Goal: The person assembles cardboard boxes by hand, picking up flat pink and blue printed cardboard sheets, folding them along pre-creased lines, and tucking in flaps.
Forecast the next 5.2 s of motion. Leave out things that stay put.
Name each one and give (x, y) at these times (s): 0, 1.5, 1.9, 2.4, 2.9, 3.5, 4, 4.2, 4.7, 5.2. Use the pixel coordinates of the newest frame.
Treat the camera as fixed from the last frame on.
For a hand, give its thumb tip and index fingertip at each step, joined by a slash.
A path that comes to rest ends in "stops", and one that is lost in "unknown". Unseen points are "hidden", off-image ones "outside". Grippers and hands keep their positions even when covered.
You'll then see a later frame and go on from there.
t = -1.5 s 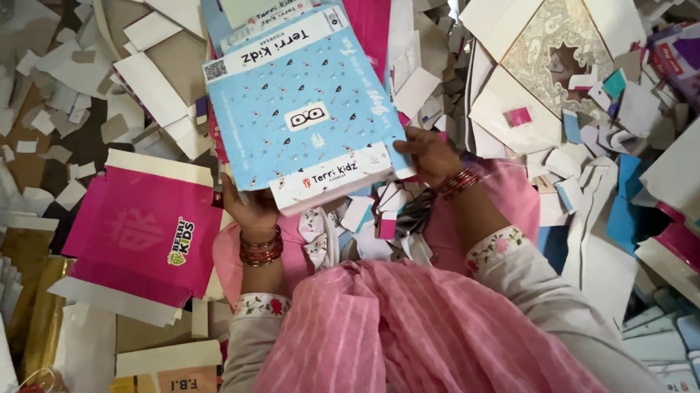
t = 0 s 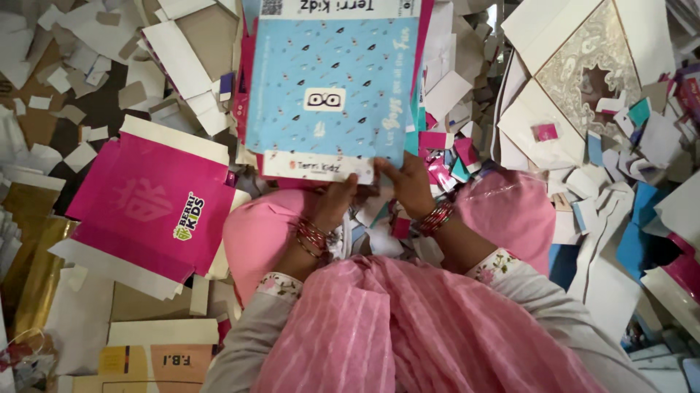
blue Terri Kidz cardboard box: (328, 90) (335, 102) (339, 83) (329, 83) (355, 90) (351, 122) (352, 126) (356, 120) (362, 112) (356, 111)
left hand: (356, 175)/(365, 176) (364, 188)/(360, 178) (333, 170)/(331, 168) (262, 163)/(292, 140) (323, 173)/(336, 159) (287, 163)/(309, 152) (257, 167)/(281, 144) (233, 172)/(257, 141) (310, 174)/(305, 152) (330, 165)/(321, 158)
right hand: (381, 159)/(377, 165) (383, 207)/(389, 214) (420, 162)/(414, 165) (413, 150)/(417, 150) (428, 152)/(394, 136) (448, 123)/(412, 120) (436, 133)/(441, 124) (441, 129)/(450, 117) (425, 141)/(416, 112) (377, 175)/(391, 117)

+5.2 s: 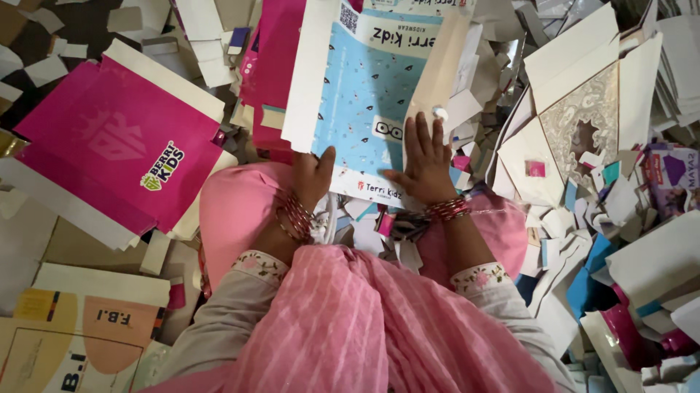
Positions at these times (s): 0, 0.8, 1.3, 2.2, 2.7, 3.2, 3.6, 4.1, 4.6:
blue Terri Kidz cardboard box: (381, 107) (399, 105) (399, 105) (403, 106) (372, 73) (359, 72) (368, 75) (362, 77) (353, 68)
left hand: (339, 153)/(329, 143) (345, 170)/(381, 147) (347, 176)/(379, 154) (367, 167)/(379, 136) (297, 126)/(270, 135) (343, 144)/(351, 150) (360, 163)/(356, 166) (377, 170)/(368, 169) (354, 142)/(348, 134)
right hand: (384, 176)/(413, 124) (402, 149)/(421, 115) (399, 135)/(409, 106) (477, 128)/(468, 126) (484, 140)/(456, 140) (415, 159)/(413, 138) (428, 153)/(426, 149) (409, 162)/(420, 146) (399, 162)/(403, 162)

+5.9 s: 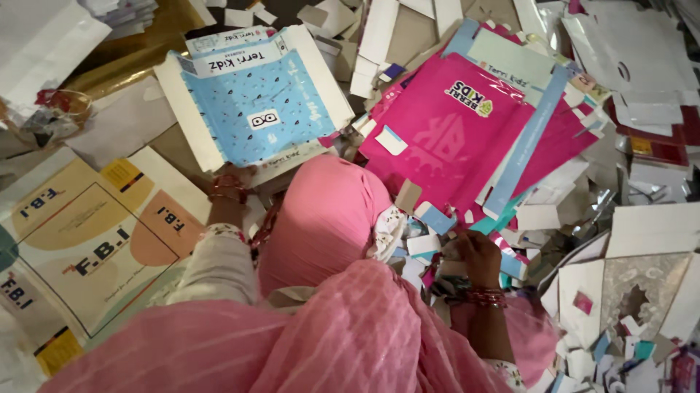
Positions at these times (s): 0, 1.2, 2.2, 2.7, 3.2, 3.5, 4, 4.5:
pink Berri Kids cardboard box: (446, 136) (446, 136) (486, 127) (463, 116) (495, 110) (533, 101) (521, 84) (513, 132)
pale blue Everywear cardboard sheet: (520, 82) (520, 82) (570, 92) (537, 92) (570, 75) (625, 63) (631, 50) (655, 145)
left hand: (257, 166)/(243, 162) (412, 139)/(406, 120) (439, 156)/(433, 141) (482, 134)/(479, 118) (526, 191)/(524, 206) (533, 190)/(523, 206) (497, 150)/(494, 159) (467, 170)/(468, 166)
right hand: (462, 236)/(461, 235) (467, 235)/(465, 233) (519, 194)/(513, 199) (510, 181)/(529, 162) (566, 169)/(569, 162) (579, 179)/(589, 176) (557, 170)/(568, 166) (539, 228)/(538, 223)

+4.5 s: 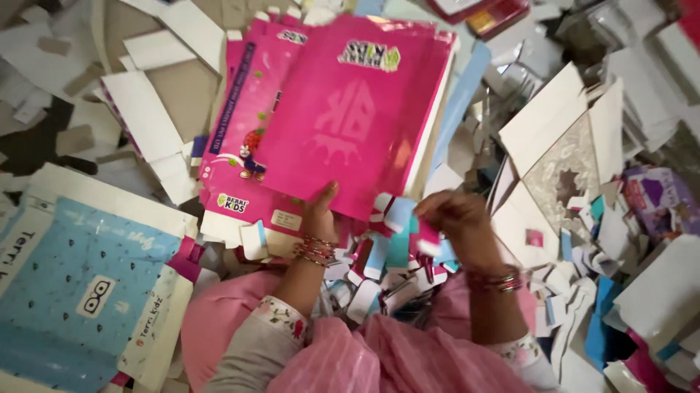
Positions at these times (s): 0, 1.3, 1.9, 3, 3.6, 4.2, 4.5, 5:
pink Berri Kids cardboard box: (352, 115) (356, 168) (366, 174) (329, 176) (323, 170) (320, 188) (321, 184) (321, 195)
pale blue Everywear cardboard sheet: (459, 93) (432, 123) stops
left hand: (336, 186)/(336, 179) (337, 239)/(343, 233) (353, 252)/(350, 233) (310, 248)/(308, 234) (277, 233)/(287, 231) (271, 237)/(277, 236) (280, 250)/(251, 226) (275, 251)/(232, 227)
right hand: (427, 215)/(422, 212) (391, 249)/(386, 253) (392, 257)/(399, 233) (369, 255)/(364, 251) (371, 269)/(393, 224) (373, 277)/(397, 225) (376, 271)/(397, 223) (409, 253)/(399, 220)

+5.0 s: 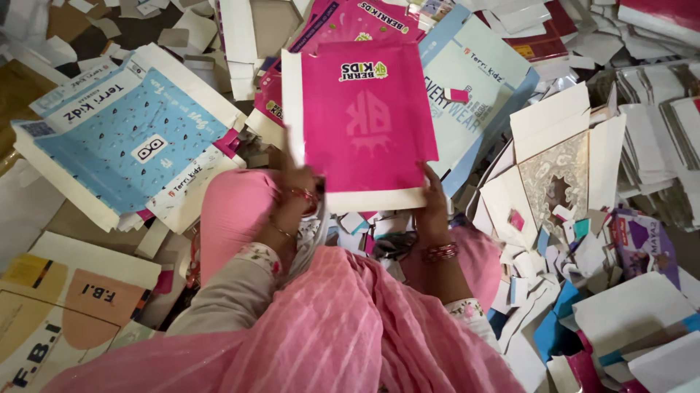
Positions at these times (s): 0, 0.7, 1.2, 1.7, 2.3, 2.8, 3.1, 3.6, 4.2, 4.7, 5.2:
pink Berri Kids cardboard box: (366, 120) (373, 123) (365, 143) (376, 148) (377, 147) (440, 114) (388, 113) (403, 124) (396, 137) (387, 146) (392, 146)
left hand: (310, 164)/(287, 125) (295, 162)/(293, 163) (301, 164)/(297, 159) (326, 179)/(349, 150) (331, 182)/(352, 155) (296, 148)/(308, 140) (322, 161)/(335, 158) (330, 169)/(317, 150) (353, 210)/(351, 206) (312, 151)/(305, 134) (365, 202)/(371, 164)
right hand: (424, 185)/(422, 163) (452, 182)/(429, 172) (415, 196)/(438, 170) (422, 192)/(433, 160) (398, 187)/(398, 162) (443, 191)/(448, 184) (397, 190)/(396, 184) (423, 194)/(440, 175) (398, 200)/(428, 166) (409, 208)/(420, 168) (381, 217)/(402, 169)

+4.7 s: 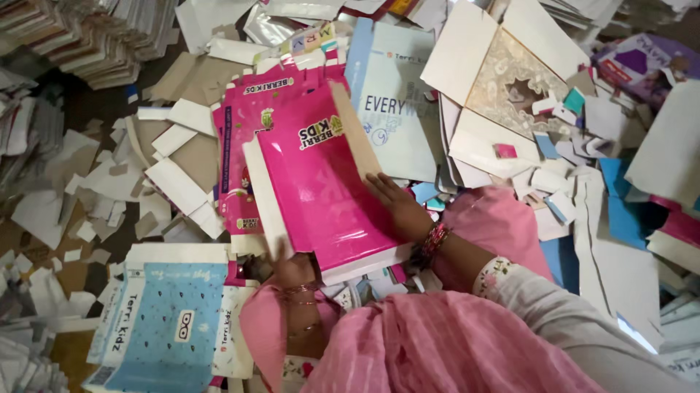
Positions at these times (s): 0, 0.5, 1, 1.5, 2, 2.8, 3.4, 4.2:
pink Berri Kids cardboard box: (328, 186) (340, 177) (342, 185) (340, 177) (321, 181) (113, 297) (150, 316) (175, 311)
left hand: (275, 239)/(273, 223) (359, 233)/(336, 204) (370, 241)/(347, 207) (340, 231)/(315, 218) (311, 227)/(308, 229) (176, 326)/(194, 323) (213, 341)/(186, 348) (207, 305)/(189, 305)
right hand: (393, 213)/(369, 179) (377, 238)/(359, 189) (372, 227)/(360, 190) (400, 174)/(407, 159) (378, 206)/(393, 207) (379, 218)/(373, 205) (374, 216)/(369, 203) (379, 201)/(375, 193)

